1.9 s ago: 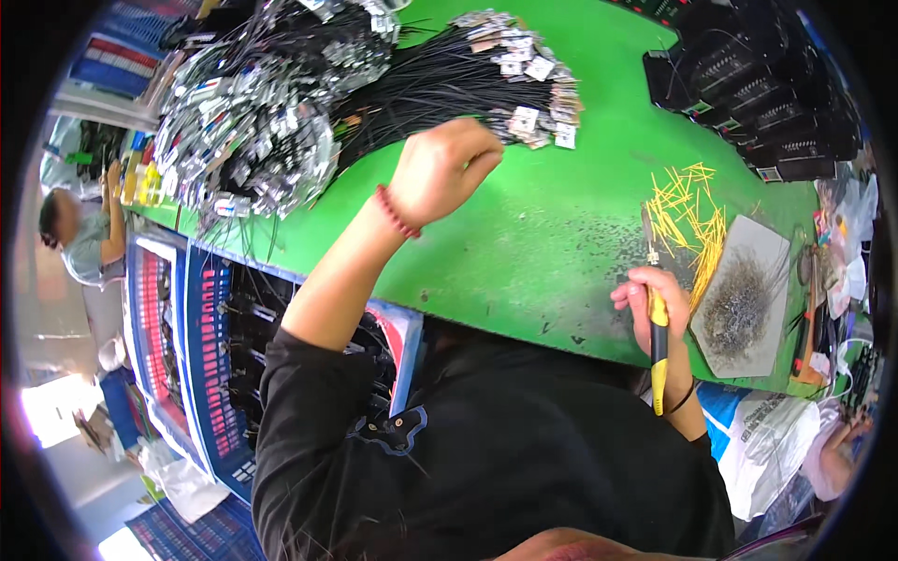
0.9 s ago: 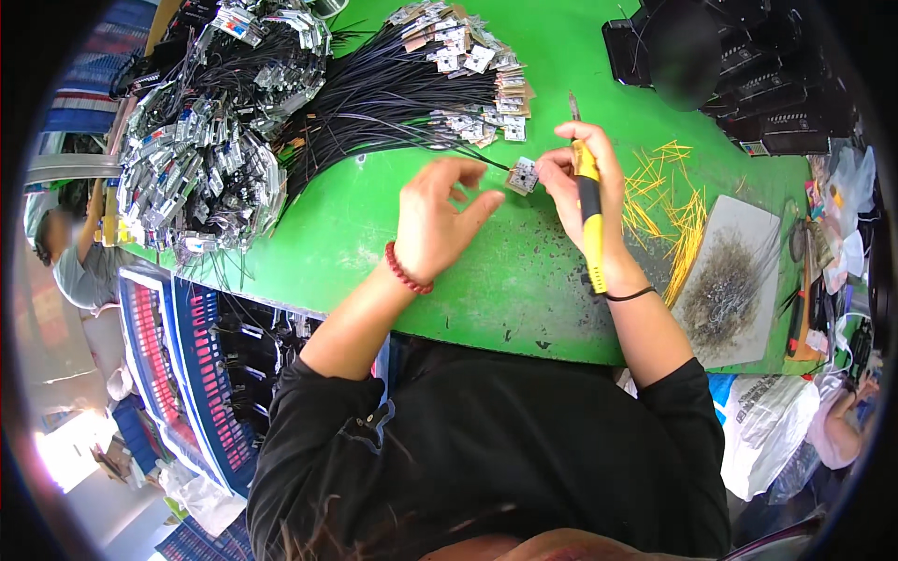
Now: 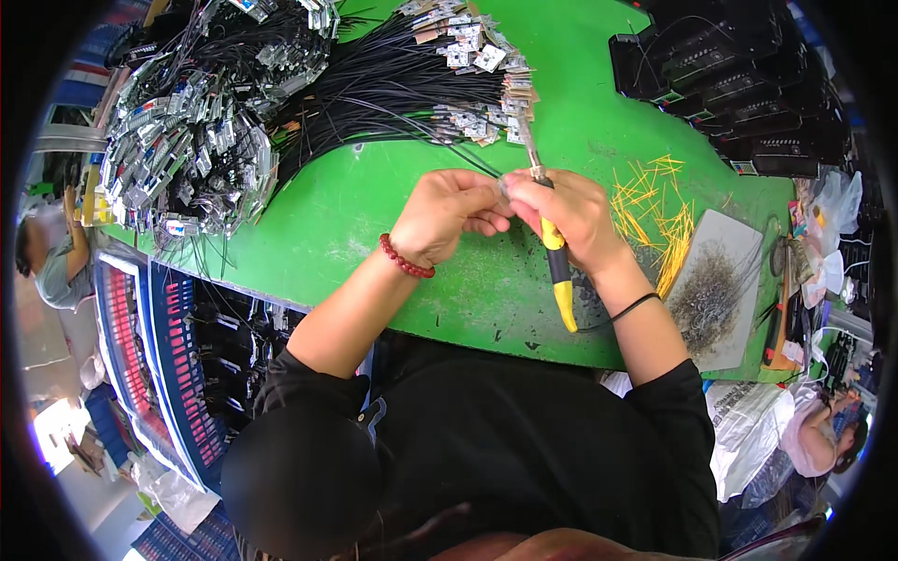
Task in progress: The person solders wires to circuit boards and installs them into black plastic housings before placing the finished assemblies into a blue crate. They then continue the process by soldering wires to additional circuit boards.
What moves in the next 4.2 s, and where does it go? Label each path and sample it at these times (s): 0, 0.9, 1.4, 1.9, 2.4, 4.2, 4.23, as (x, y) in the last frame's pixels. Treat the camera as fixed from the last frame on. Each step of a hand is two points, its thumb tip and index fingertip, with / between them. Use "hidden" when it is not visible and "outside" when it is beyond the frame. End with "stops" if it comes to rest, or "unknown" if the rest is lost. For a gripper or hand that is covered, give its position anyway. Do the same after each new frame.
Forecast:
yellow and black soldering iron: (550, 227) (686, 334) (622, 314) (713, 356) (721, 390) (643, 349) (643, 349)
small square circuit board with black lead: (505, 189) (628, 297) (585, 281) stops
left hand: (501, 194)/(508, 203) (534, 284)/(556, 248) (493, 261)/(502, 252) (605, 258)/(607, 252) (619, 239)/(620, 236) (558, 285)/(561, 286) (558, 285)/(561, 286)
right hand: (520, 202)/(516, 184) (631, 315)/(659, 296) (586, 291)/(606, 274) (715, 346)/(721, 304) (716, 366)/(722, 365) (615, 335)/(632, 323) (615, 335)/(631, 324)

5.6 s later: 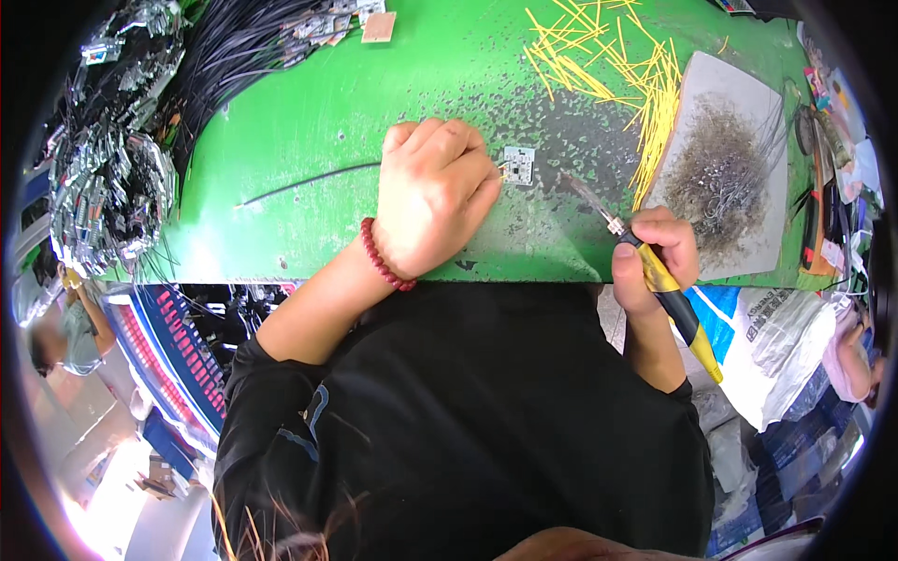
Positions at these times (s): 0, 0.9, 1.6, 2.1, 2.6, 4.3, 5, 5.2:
yellow and black soldering iron: (651, 266) (659, 262) (633, 261) (618, 258) (627, 227) (599, 203) (603, 204) (609, 201)
short yellow wire: (501, 165) (477, 188) stops
short yellow wire: hidden hidden (500, 169) hidden hidden (472, 185) stops
silver rectangular module with black wires: hidden hidden hidden hidden hidden (166, 156) (159, 147) (148, 141)
left hand: (489, 181)/(486, 178) (506, 112)/(503, 97) (493, 179)/(490, 182) (497, 179)/(492, 181) (503, 188)/(494, 185) (176, 170)/(168, 178) (180, 153)/(161, 164) (156, 163)/(152, 168)
right hand: (611, 243)/(638, 230) (621, 238)/(645, 224) (590, 240)/(614, 224) (573, 240)/(599, 222) (580, 207)/(607, 178) (560, 179)/(562, 149) (565, 178)/(565, 142) (572, 175)/(573, 140)

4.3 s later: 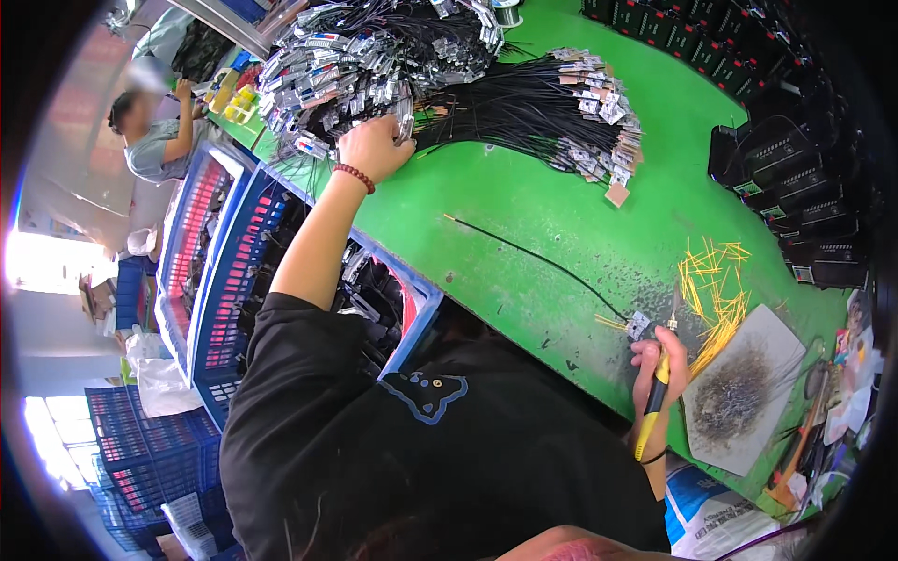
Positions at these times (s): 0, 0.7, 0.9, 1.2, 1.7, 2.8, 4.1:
yellow and black soldering iron: (662, 370) (665, 371) (669, 371) (741, 422) (777, 348) (673, 326) (669, 369)
silver rectangular module with black wires: (404, 123) (409, 113) (435, 110) (556, 231) (680, 221) (648, 252) (499, 206)
left hand: (404, 141)/(389, 139) (420, 134)/(398, 124) (427, 129)/(420, 128) (510, 223)/(527, 213) (644, 231)/(684, 257) (647, 225)/(668, 178) (630, 336)/(640, 332)
right hand: (649, 345)/(659, 329) (653, 345)/(663, 325) (658, 346)/(668, 326) (735, 404)/(759, 374) (723, 305)/(779, 278) (645, 307)/(649, 293) (650, 344)/(666, 331)

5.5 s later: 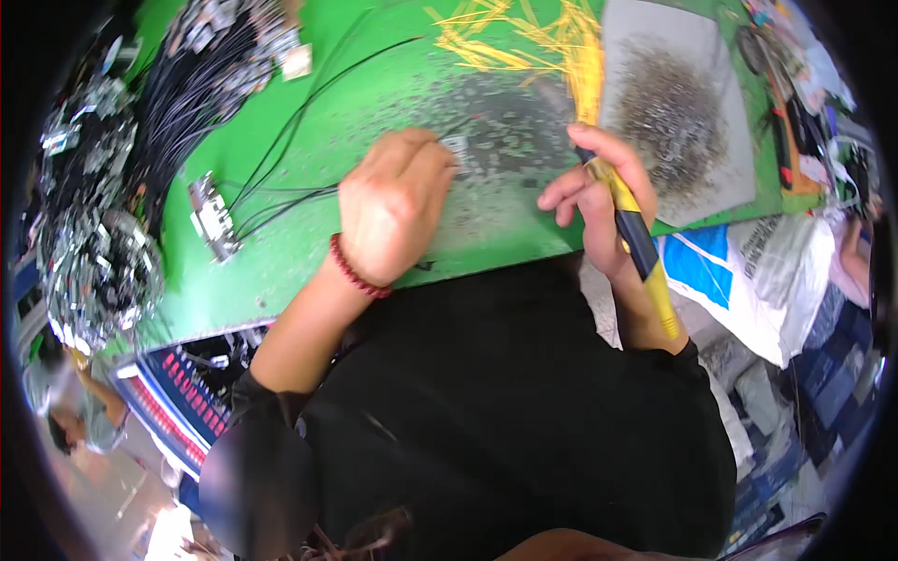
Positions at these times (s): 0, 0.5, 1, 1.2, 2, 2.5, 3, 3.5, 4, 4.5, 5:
yellow and black soldering iron: (622, 199) (732, 249) (728, 249) (727, 252) (609, 207) (598, 202) (602, 206) (594, 202) (604, 209) (617, 203) (581, 138)
left hand: (445, 166)/(446, 159) (435, 158)/(436, 153) (432, 159)/(430, 154) (432, 157)/(430, 152) (449, 153)/(445, 150) stops
right hand: (590, 185)/(574, 129) (719, 224)/(726, 217) (717, 225)/(725, 215) (715, 225)/(721, 218) (569, 194)/(579, 178) (556, 193)/(568, 175) (560, 192)/(573, 173) (552, 189)/(566, 170) (566, 196)/(582, 177) (585, 187)/(606, 147) (517, 130)/(528, 83)

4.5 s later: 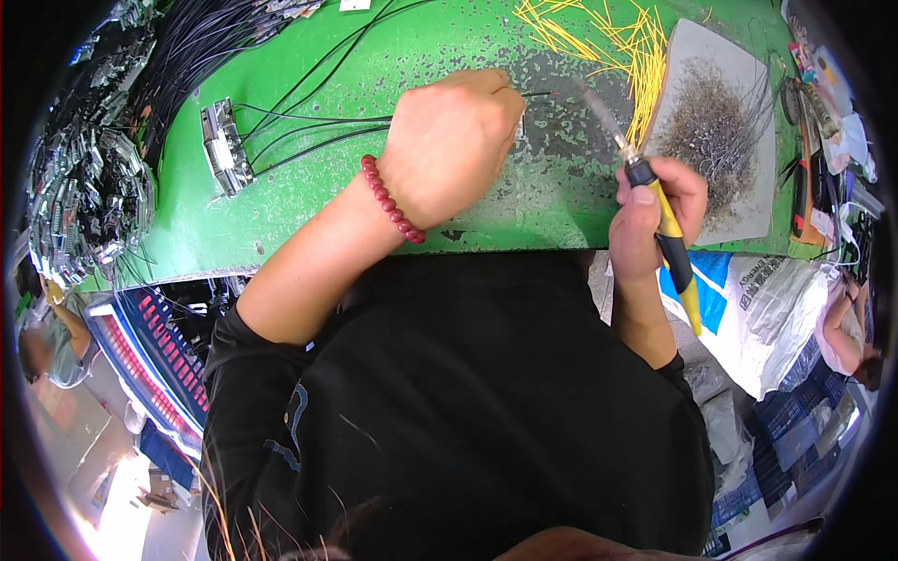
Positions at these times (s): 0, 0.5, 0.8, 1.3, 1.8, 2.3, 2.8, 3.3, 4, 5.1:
yellow and black soldering iron: (659, 210) (640, 140) (635, 131) (648, 187) (621, 170) (710, 254) (733, 279) (735, 276) (648, 206) (639, 202)
left hand: (503, 120)/(499, 118) (509, 124)/(507, 117) (513, 124)/(513, 113) (519, 153)/(516, 150) (520, 160)/(515, 157) (504, 119)/(496, 119) (494, 118)/(492, 118) (493, 114)/(489, 113) (500, 114)/(492, 115) (500, 107)/(487, 109)
right hand: (634, 188)/(658, 155) (578, 117)/(602, 74) (565, 103)/(584, 54) (573, 160)/(617, 120) (548, 155)/(577, 99) (718, 253)/(695, 197) (725, 252)/(734, 248) (727, 250)/(736, 247) (612, 183)/(628, 170) (601, 180)/(622, 167)

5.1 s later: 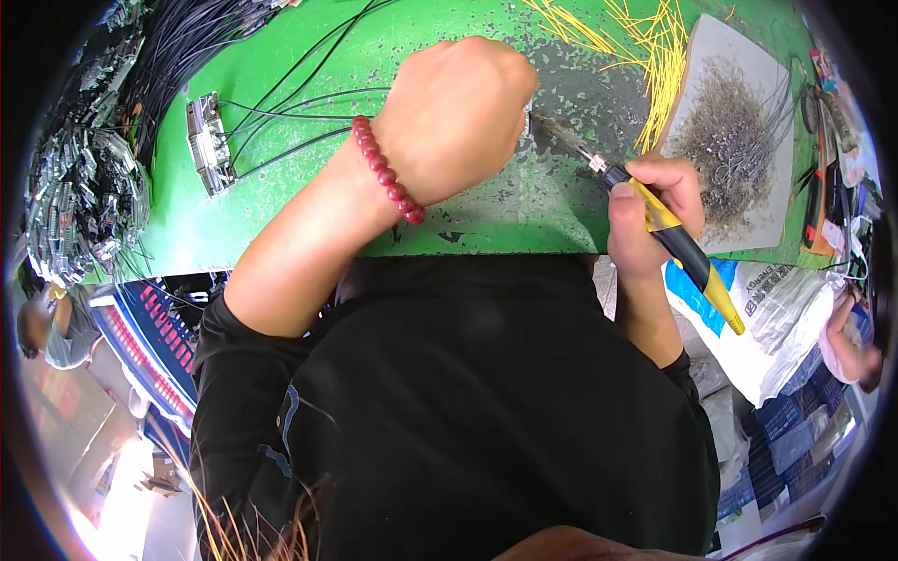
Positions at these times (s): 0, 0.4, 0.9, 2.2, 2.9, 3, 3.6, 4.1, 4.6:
yellow and black soldering iron: (651, 210) (655, 216) (659, 222) (665, 213) (625, 175) (637, 193) (659, 148) (549, 152) (744, 273)
left hand: (505, 101)/(490, 102) (510, 101)/(495, 99) (507, 110)/(488, 108) (471, 38)/(454, 27) (494, 146)/(480, 142) (491, 144)/(475, 141) (485, 155)/(474, 155) (500, 148)/(493, 144) (497, 137)/(498, 134)
right hand: (612, 184)/(634, 172) (616, 191)/(642, 176) (626, 197)/(650, 185) (642, 184)/(658, 163) (553, 143)/(580, 92) (562, 151)/(593, 111) (579, 125)/(580, 79) (522, 138)/(507, 97) (752, 273)/(745, 206)

